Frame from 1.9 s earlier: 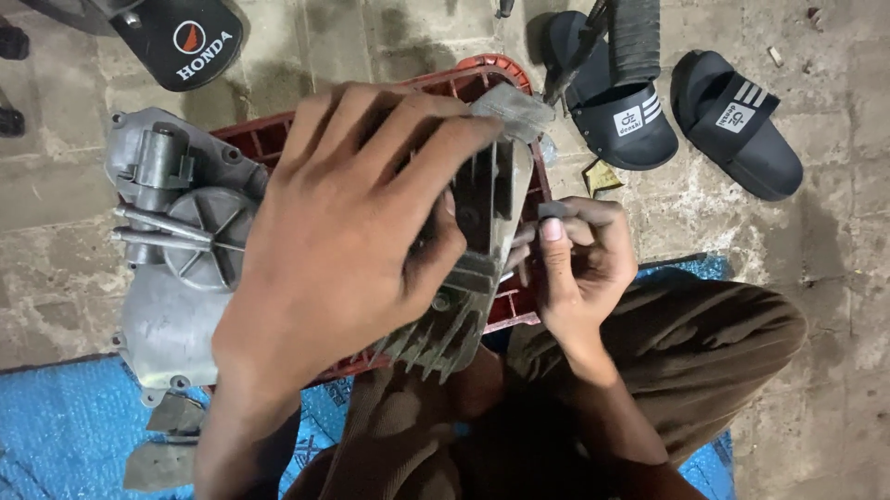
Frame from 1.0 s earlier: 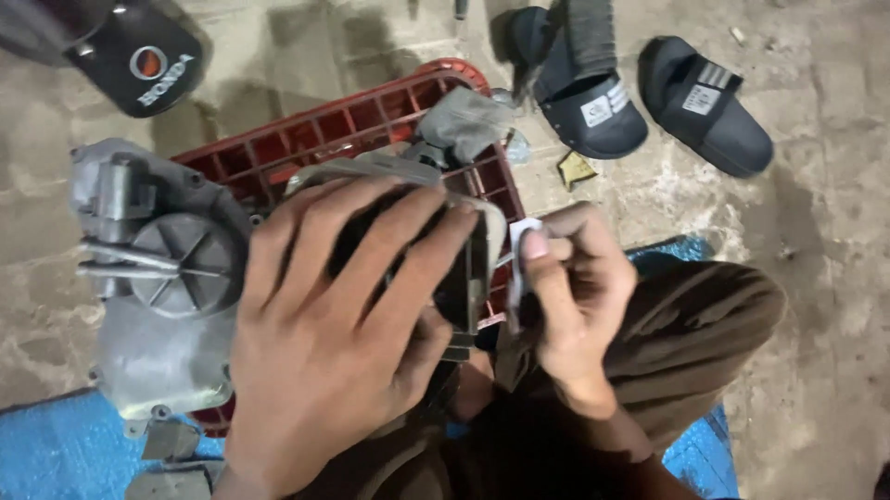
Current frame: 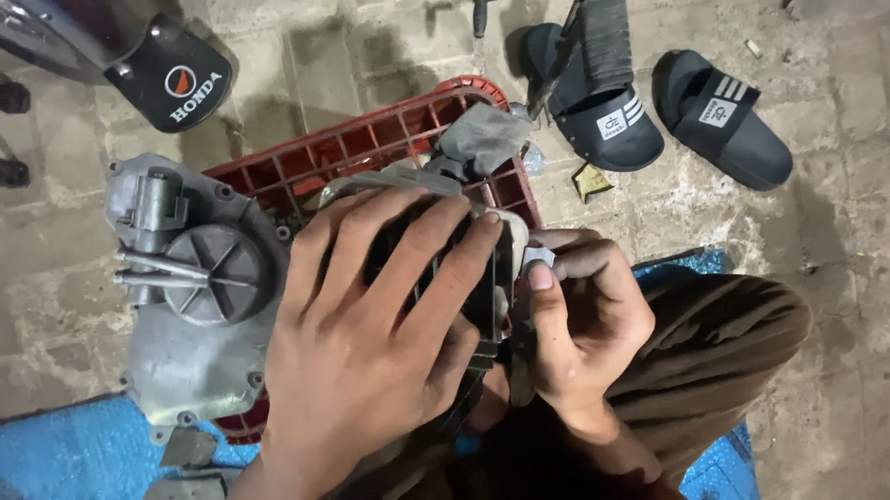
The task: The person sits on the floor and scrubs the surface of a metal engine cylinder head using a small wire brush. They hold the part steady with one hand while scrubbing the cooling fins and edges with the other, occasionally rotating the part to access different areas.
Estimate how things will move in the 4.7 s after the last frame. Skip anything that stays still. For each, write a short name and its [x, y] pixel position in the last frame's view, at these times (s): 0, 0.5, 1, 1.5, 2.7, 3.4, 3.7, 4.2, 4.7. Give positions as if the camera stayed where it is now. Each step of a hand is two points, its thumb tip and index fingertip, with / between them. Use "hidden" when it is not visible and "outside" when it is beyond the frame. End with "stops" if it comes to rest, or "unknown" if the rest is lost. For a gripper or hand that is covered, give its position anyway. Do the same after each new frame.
left hand: [448, 303]/[488, 217] [457, 305]/[491, 214] [455, 305]/[492, 219] [456, 309]/[492, 228] [465, 304]/[494, 230] stops
right hand: [533, 277]/[546, 286] [540, 280]/[553, 283] [537, 278]/[546, 280] [536, 286]/[540, 282] [535, 283]/[534, 286] [536, 280]/[533, 283] [527, 278]/[525, 278] [536, 281]/[534, 290] [535, 276]/[530, 282]

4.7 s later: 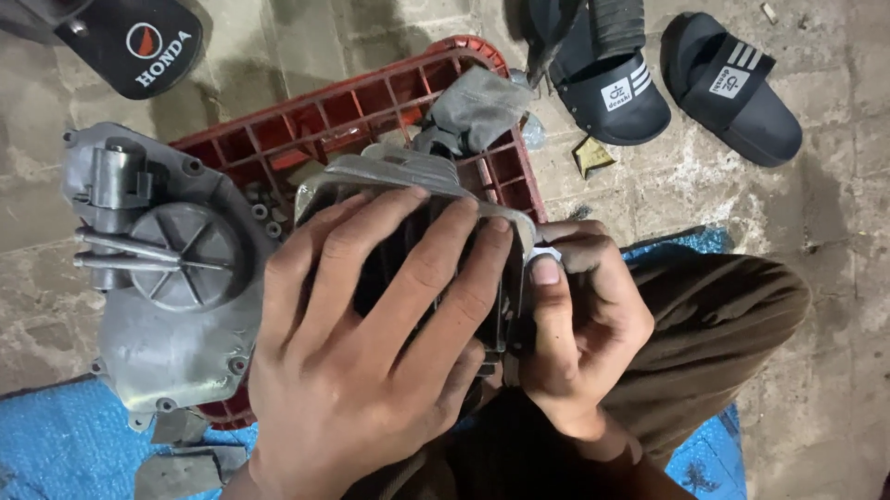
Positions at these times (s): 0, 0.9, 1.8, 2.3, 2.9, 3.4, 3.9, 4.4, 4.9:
left hand: [464, 302]/[497, 222] [449, 302]/[496, 225] [460, 300]/[495, 229] [443, 306]/[492, 224] [455, 304]/[492, 228] [459, 303]/[496, 228] [465, 290]/[496, 227] [460, 298]/[497, 226] [466, 297]/[493, 222]

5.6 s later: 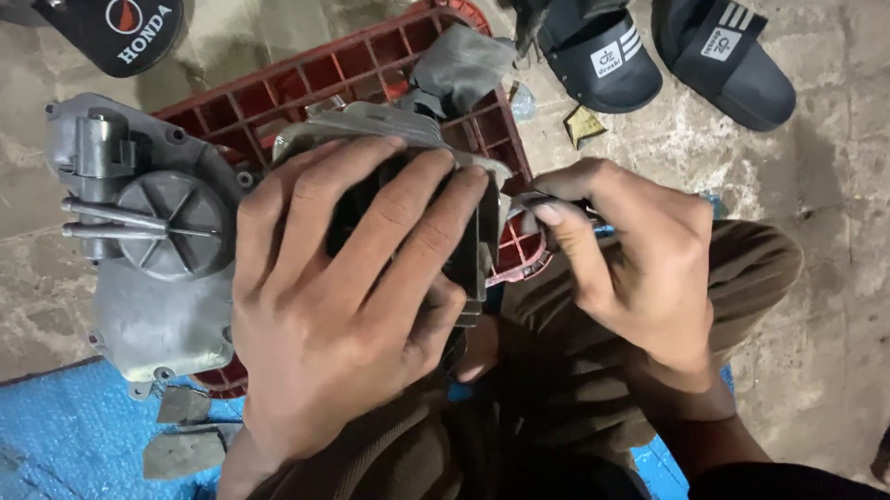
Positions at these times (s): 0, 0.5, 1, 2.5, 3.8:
small gray sandpaper strip: [533, 204] [517, 195] [513, 199] [517, 202] [508, 203]
right hand: [535, 204]/[543, 196] [526, 198]/[539, 207] [521, 207]/[528, 209] [535, 211]/[537, 209] [524, 215]/[524, 217]

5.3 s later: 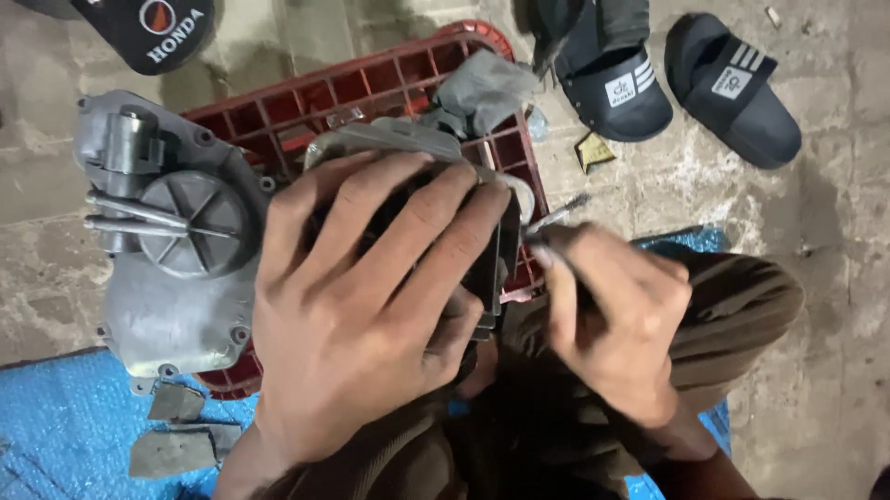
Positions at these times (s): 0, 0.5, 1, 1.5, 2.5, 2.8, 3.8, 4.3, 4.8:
small gray sandpaper strip: [535, 239] [528, 224] [533, 232] [525, 251] [529, 248] [522, 274] [578, 235] [553, 256] [594, 265]
left hand: [443, 254]/[494, 174] [441, 252]/[489, 177] [438, 253]/[489, 177] [436, 252]/[488, 174] [442, 252]/[489, 178] [442, 254]/[489, 179] [455, 272]/[540, 194] [460, 271]/[522, 217] [454, 265]/[539, 201]
right hand: [546, 240]/[543, 237] [544, 241]/[541, 234] [546, 245]/[544, 241] [533, 253]/[528, 249] [535, 263]/[535, 261] [532, 280]/[529, 279] [583, 234]/[594, 213] [555, 245]/[577, 206] [588, 241]/[607, 236]

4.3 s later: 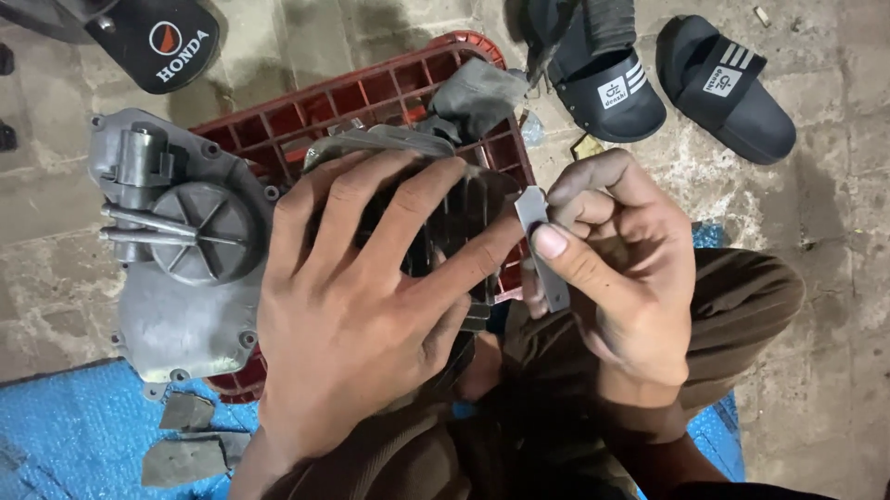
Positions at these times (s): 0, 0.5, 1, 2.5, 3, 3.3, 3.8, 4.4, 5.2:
finned metal cylinder head: [407, 240] [406, 237] [408, 233] [400, 221] [403, 218] [405, 219] stops
small gray sandpaper strip: [542, 247] [583, 255] [589, 250] [559, 199] [547, 223] [523, 209] [526, 219] [529, 211] [518, 242]
left hand: [454, 264]/[510, 210] [448, 260]/[526, 194] [451, 262]/[525, 187] [482, 269]/[483, 219] [494, 274]/[478, 184] [461, 248]/[476, 166] [450, 249]/[472, 162] stops
right hand: [543, 236]/[564, 199] [578, 233]/[593, 226] [606, 234]/[621, 241] [551, 215]/[564, 202] [537, 224]/[543, 217] [517, 214]/[518, 212] [513, 225]/[518, 221] [523, 210]/[523, 204] [509, 237]/[511, 233]

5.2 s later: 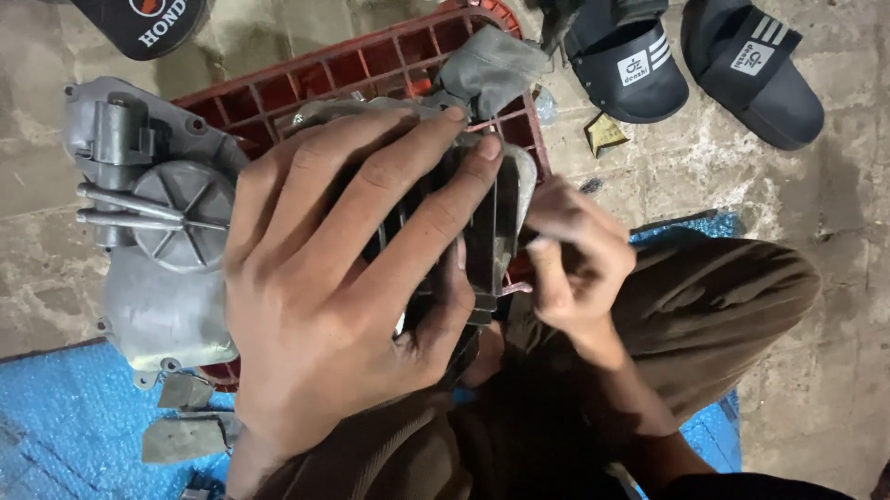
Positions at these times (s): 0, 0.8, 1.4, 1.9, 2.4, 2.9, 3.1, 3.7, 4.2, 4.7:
finned metal cylinder head: [410, 222] [409, 223] [411, 223] [410, 223] [409, 219] [411, 230] [400, 232] [403, 234] [395, 232] [396, 223]
small gray sandpaper strip: [531, 236] [518, 269] [547, 251] [513, 265] [510, 287] [517, 296] [616, 215] [545, 195] [617, 204] [558, 241]
left hand: [457, 242]/[492, 152] [452, 243]/[492, 156] [453, 239]/[495, 154] [450, 234]/[488, 155] [450, 228]/[486, 151] [449, 236]/[494, 150] [439, 249]/[510, 154] [442, 262]/[520, 180] [441, 255]/[515, 173] [438, 249]/[525, 154]
right hand: [521, 230]/[523, 226] [526, 263]/[525, 262] [556, 240]/[562, 235] [515, 267]/[523, 267] [508, 288]/[512, 286] [524, 285]/[525, 284] [632, 211]/[627, 212] [553, 200]/[591, 139] [606, 213]/[599, 206] [577, 240]/[590, 235]

